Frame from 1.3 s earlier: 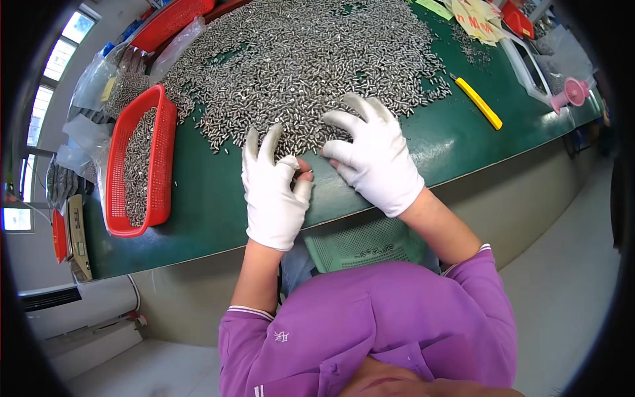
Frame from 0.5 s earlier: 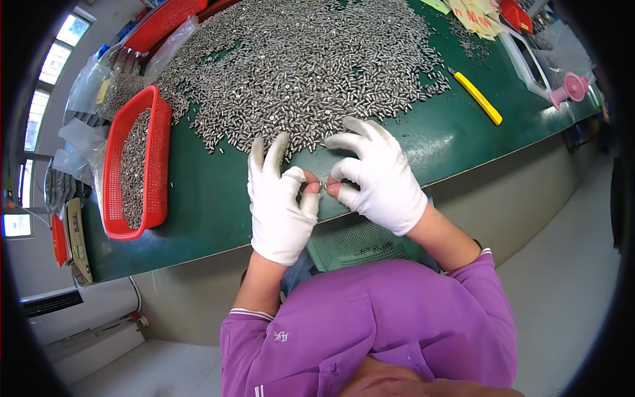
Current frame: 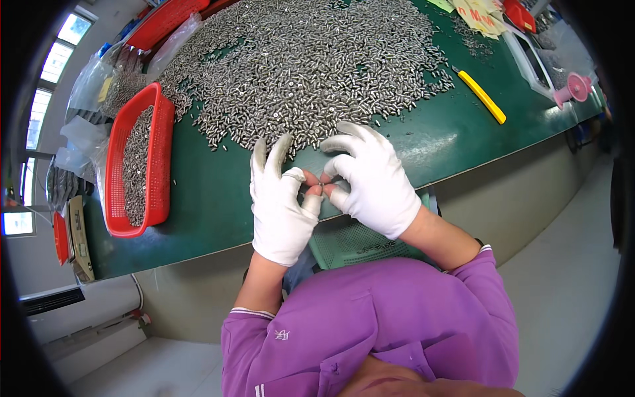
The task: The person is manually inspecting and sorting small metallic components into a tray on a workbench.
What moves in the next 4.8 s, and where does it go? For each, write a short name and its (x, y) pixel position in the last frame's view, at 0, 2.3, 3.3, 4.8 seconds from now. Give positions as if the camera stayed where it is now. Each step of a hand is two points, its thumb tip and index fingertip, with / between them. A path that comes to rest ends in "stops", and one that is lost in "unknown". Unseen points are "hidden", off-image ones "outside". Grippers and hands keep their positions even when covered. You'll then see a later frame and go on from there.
right hand: (329, 186)/(332, 177) (342, 179)/(350, 173) (341, 190)/(351, 181) (342, 190)/(347, 180)

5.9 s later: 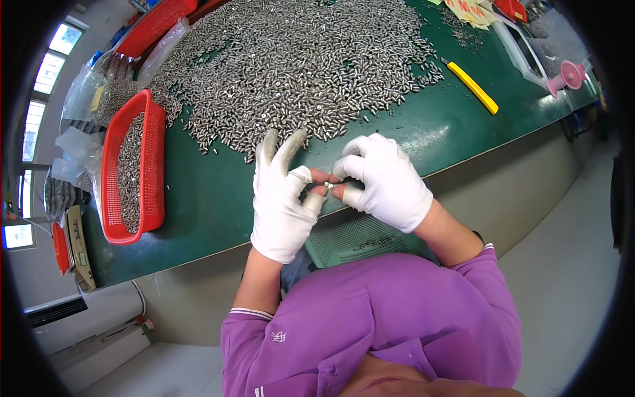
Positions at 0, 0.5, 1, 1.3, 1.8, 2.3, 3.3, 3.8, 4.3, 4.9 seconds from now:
small metal pins: (328, 185) (346, 218) hidden hidden hidden hidden hidden hidden hidden hidden
left hand: (315, 188)/(317, 178) (326, 217)/(324, 209) (268, 173)/(261, 163) (269, 168)/(264, 162) (323, 189)/(319, 182) (319, 190)/(313, 184) (321, 199)/(316, 192) (258, 179)/(253, 170) (265, 169)/(256, 164) (321, 186)/(311, 178)
right hand: (338, 190)/(341, 178) (361, 204)/(355, 201) (340, 142)/(341, 136) (346, 161)/(350, 156) (337, 187)/(345, 177) (338, 188)/(343, 181) (340, 199)/(342, 187) (349, 144)/(345, 133) (356, 158)/(358, 154) (342, 179)/(338, 177)

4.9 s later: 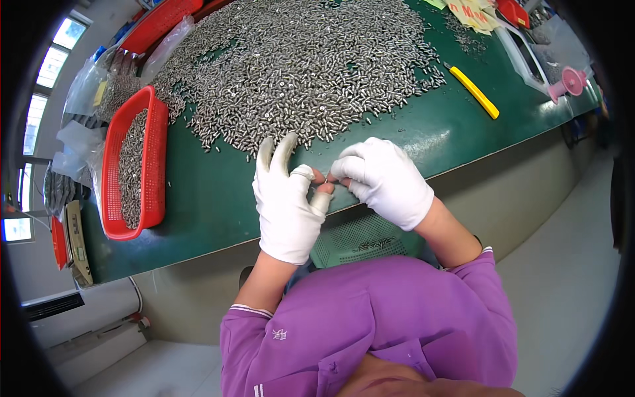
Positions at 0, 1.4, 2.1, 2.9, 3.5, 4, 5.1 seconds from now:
left hand: (321, 187)/(312, 178) (316, 189)/(312, 180) (322, 187)/(319, 181) (313, 189)/(310, 183) (317, 192)/(311, 187) (319, 189)/(313, 184) (214, 160)/(207, 154)
right hand: (343, 180)/(339, 178) (338, 184)/(341, 179) (344, 170)/(341, 160) (338, 188)/(341, 178) (338, 187)/(342, 179) (336, 191)/(338, 180) (346, 188)/(342, 177)

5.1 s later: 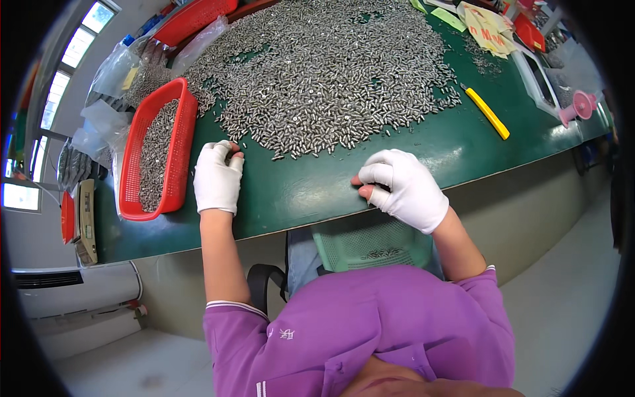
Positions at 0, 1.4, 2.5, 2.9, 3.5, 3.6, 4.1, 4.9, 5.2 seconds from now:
small metal pins: hidden (344, 185) (344, 186) (342, 193) (346, 192) (346, 191) (350, 203) hidden hidden
left hand: (238, 156)/(232, 150) (332, 187)/(333, 183) (333, 190)/(328, 180) (329, 195)/(326, 185) (335, 199)/(335, 186) (334, 195)/(333, 184) (333, 206)/(337, 198) (315, 182)/(314, 168) (327, 180)/(328, 159)
right hand: (362, 194)/(360, 184) (357, 155)/(358, 147) (350, 188)/(354, 182) (350, 196)/(352, 186) (351, 197)/(354, 186) (351, 197)/(354, 186) (364, 197)/(357, 191) (362, 167)/(358, 161) (382, 162)/(368, 152)

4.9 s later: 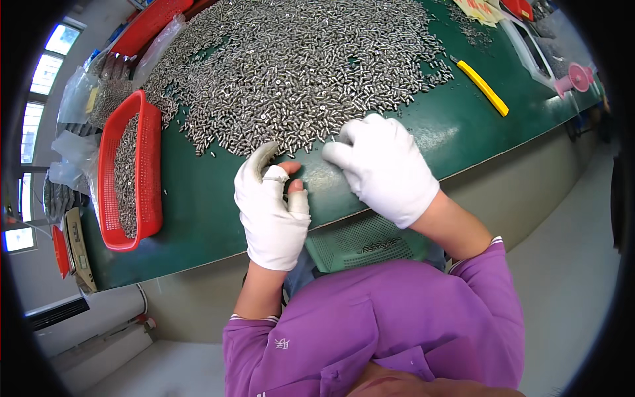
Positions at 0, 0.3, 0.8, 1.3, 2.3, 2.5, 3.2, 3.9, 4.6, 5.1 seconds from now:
left hand: (295, 184)/(292, 169) (308, 180)/(306, 157) (320, 181)/(319, 158) (317, 180)/(312, 157) (309, 179)/(314, 148) (309, 179)/(313, 149) (334, 175)/(349, 147) (280, 166)/(274, 135) (286, 170)/(282, 148) (310, 169)/(307, 147)
right hand: (346, 161)/(340, 155) (368, 153)/(351, 144) (362, 142)/(350, 136) (360, 141)/(352, 139) (338, 201)/(337, 159) (339, 200)/(337, 159) (382, 151)/(375, 132) (365, 183)/(379, 128) (441, 123)/(440, 110) (337, 148)/(327, 138)

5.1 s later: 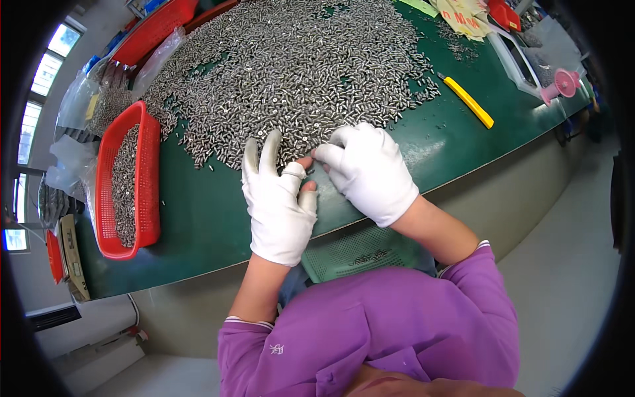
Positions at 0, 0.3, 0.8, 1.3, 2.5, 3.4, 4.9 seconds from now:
small metal pins: hidden hidden (324, 188) (321, 190) (316, 200) hidden hidden
left hand: (304, 183)/(301, 162) (305, 184)/(301, 170) (312, 191)/(312, 187) (308, 188)/(304, 181) unknown
right hand: (330, 163)/(320, 154) (332, 169)/(327, 161) (337, 183)/(335, 180) (334, 188)/(334, 179) (327, 199)/(326, 191) (335, 157)/(335, 149) (328, 189)/(332, 178)

